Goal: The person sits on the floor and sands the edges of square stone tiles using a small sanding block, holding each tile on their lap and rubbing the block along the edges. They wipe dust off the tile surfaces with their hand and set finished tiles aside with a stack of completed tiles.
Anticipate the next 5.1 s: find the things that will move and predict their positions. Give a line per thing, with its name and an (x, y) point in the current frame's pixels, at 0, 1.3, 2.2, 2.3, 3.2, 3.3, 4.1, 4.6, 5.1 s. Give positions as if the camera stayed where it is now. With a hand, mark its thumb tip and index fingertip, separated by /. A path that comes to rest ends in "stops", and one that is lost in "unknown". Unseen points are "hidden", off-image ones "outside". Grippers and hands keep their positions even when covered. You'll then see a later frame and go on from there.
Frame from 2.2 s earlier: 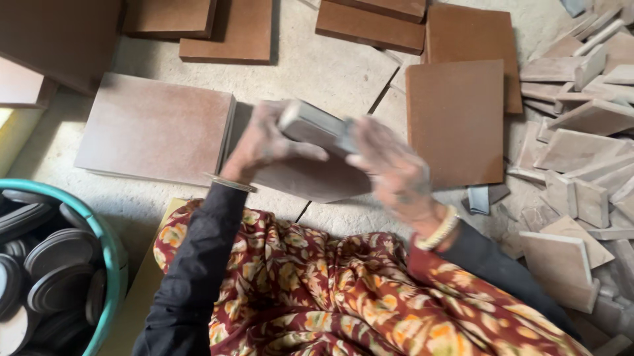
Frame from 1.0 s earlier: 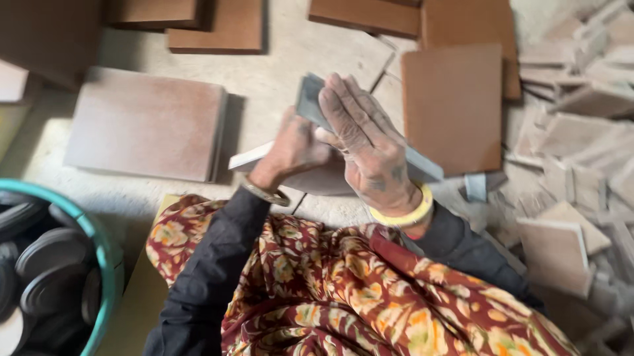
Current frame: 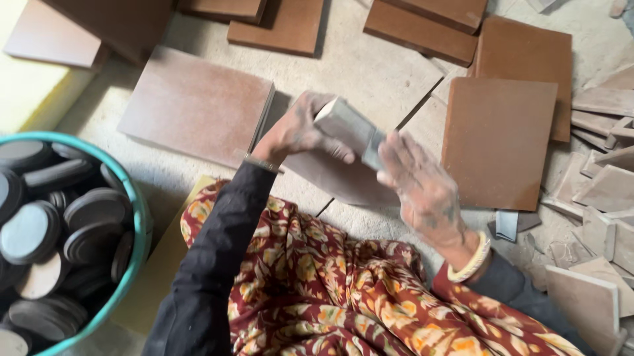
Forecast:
square brown stone tile: (342, 168) (343, 168) (348, 172) (340, 155) (343, 162) (347, 182) (351, 160) (351, 171) (335, 167)
folded grey sandpaper pad: (376, 150) (364, 125) (362, 131) (406, 145) (389, 134) (343, 111) (466, 128) (381, 115) (352, 102)
left hand: (345, 166)/(347, 115) (349, 153)/(341, 106) (346, 156)/(342, 113) (327, 144)/(322, 115) (342, 147)/(338, 114) (357, 148)/(361, 112) (315, 160)/(303, 135) (356, 161)/(361, 125) (348, 165)/(347, 126)
right hand: (381, 170)/(377, 133) (381, 164)/(376, 130) (403, 167)/(383, 126) (426, 171)/(416, 137) (395, 158)/(394, 125) (383, 151)/(367, 116) (474, 156)/(449, 137) (381, 147)/(406, 119) (355, 147)/(368, 111)

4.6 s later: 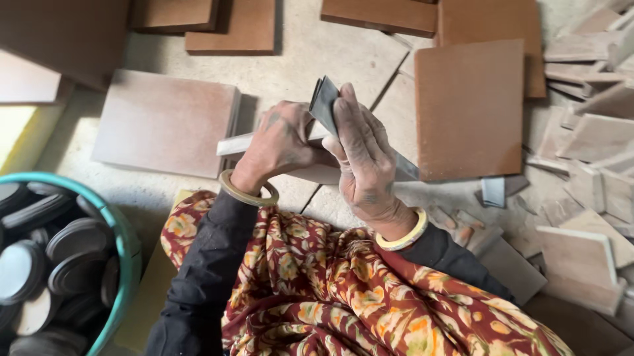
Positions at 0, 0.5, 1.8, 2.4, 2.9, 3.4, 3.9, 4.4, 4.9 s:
square brown stone tile: (322, 163) (306, 162) (292, 145) (294, 151) (300, 148) (297, 139) (305, 145) (301, 149) (303, 155)
folded grey sandpaper pad: (325, 104) (298, 95) (331, 137) (302, 127) (313, 120) (361, 139) (403, 143) (313, 109) (296, 103)
left hand: (324, 152)/(324, 116) (318, 157)/(312, 118) (274, 142)/(257, 95) (269, 149)/(251, 103) (278, 141)/(251, 95) (263, 141)/(238, 98) (262, 148)/(234, 108) (294, 144)/(282, 92) (307, 147)/(316, 104)
right hand: (334, 136)/(347, 104) (313, 140)/(313, 102) (334, 157)/(332, 130) (315, 146)/(312, 124) (329, 150)/(322, 132) (372, 162)/(366, 142) (412, 172)/(407, 142) (324, 140)/(322, 113) (321, 135)/(311, 108)

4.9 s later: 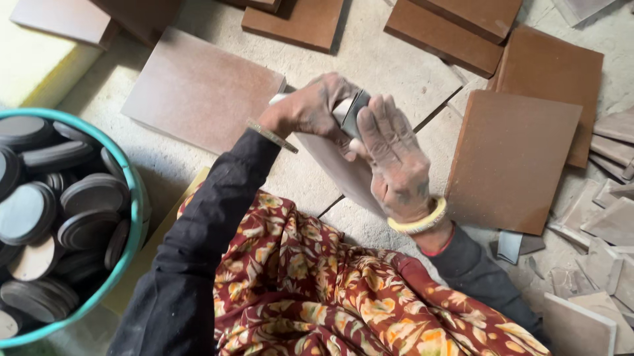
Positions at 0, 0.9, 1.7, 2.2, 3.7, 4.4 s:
square brown stone tile: (339, 163) (346, 159) (356, 166) (364, 171) (341, 180) (350, 171)
folded grey sandpaper pad: (355, 114) (379, 162) (385, 156) (398, 145) (366, 121) (386, 160)
left hand: (347, 157)/(364, 116) (323, 156)/(325, 123) (348, 169)/(353, 127) (353, 175)/(360, 119) (351, 166)/(364, 133) (346, 182)/(353, 130)
right hand: (367, 150)/(371, 124) (372, 191)/(380, 161) (402, 131)/(411, 80) (429, 107)/(423, 77) (375, 162)/(399, 72) (456, 93)/(419, 63)

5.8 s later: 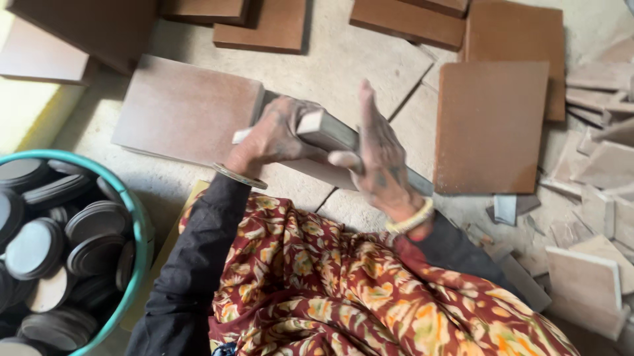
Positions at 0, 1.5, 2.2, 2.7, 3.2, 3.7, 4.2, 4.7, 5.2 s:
square brown stone tile: (325, 158) (319, 145) (323, 145) (316, 146) (318, 149) (322, 146) (301, 157) (306, 158) (323, 152)
folded grey sandpaper pad: (357, 146) hidden hidden hidden hidden hidden (382, 135) (384, 143) hidden
left hand: (322, 148)/(323, 115) (292, 141)/(275, 117) (296, 139)/(273, 110) (293, 143)/(270, 119) (294, 148)/(257, 102) (297, 145)/(278, 118) (275, 154)/(264, 129) (280, 165)/(268, 135) (340, 149)/(338, 96)
right hand: (328, 155)/(364, 78) (446, 132)/(443, 117) (405, 247)/(410, 220) (438, 247)/(440, 224) (416, 250)/(422, 229) (511, 223)/(501, 199) (368, 135)/(377, 102) (366, 153)/(374, 105) (331, 126)/(342, 66)

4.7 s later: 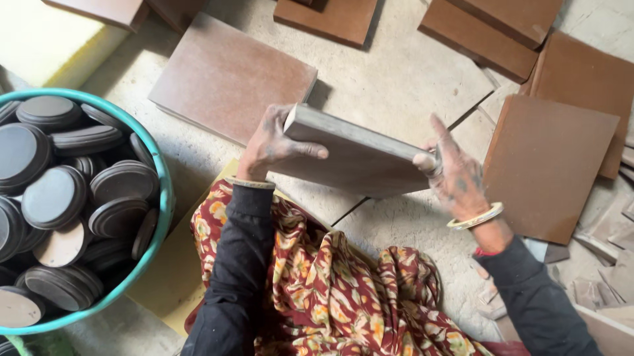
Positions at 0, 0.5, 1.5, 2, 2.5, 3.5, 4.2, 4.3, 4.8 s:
square brown stone tile: (355, 156) (376, 154) (354, 148) (351, 145) (357, 150) (367, 159) (371, 162) (377, 162) (343, 163)
folded grey sandpaper pad: (436, 158) hidden hidden hidden (436, 157) hidden (436, 149) (459, 161) (400, 194)
left hand: (328, 158)/(320, 124) (397, 155)/(404, 102) (355, 144)/(355, 110) (349, 142)/(350, 100) (333, 140)/(316, 94) (340, 158)/(324, 103) (349, 152)/(333, 126) (353, 153)/(346, 126) (297, 149)/(289, 131)
right hand: (414, 164)/(434, 119) (406, 132)/(434, 74) (342, 147)/(394, 67) (340, 142)/(362, 80) (419, 163)/(455, 112) (433, 153)/(435, 114) (496, 100)/(428, 109) (513, 95)/(456, 93) (442, 139)/(417, 135)

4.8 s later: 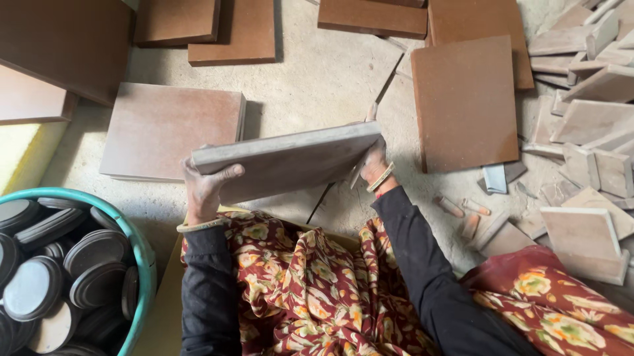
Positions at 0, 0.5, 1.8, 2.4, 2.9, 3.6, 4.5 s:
square brown stone tile: (292, 166) (349, 132) (339, 147) (315, 147) (317, 143) (343, 132) (326, 142)
folded grey sandpaper pad: (357, 174) hidden (327, 128) (355, 112) (377, 117) hidden hidden
left hand: (243, 169)/(232, 156) (288, 169)/(284, 150) (304, 157)/(281, 122) (314, 155)/(296, 134) (315, 135)/(304, 123) (312, 154)/(313, 118) (338, 135)/(327, 120)
right hand: (372, 113)/(350, 118) (461, 35)/(412, 79) (223, 117)/(198, 79) (303, 72)/(303, 60) (299, 76)/(290, 67) (290, 111)/(273, 70) (314, 75)/(296, 27)

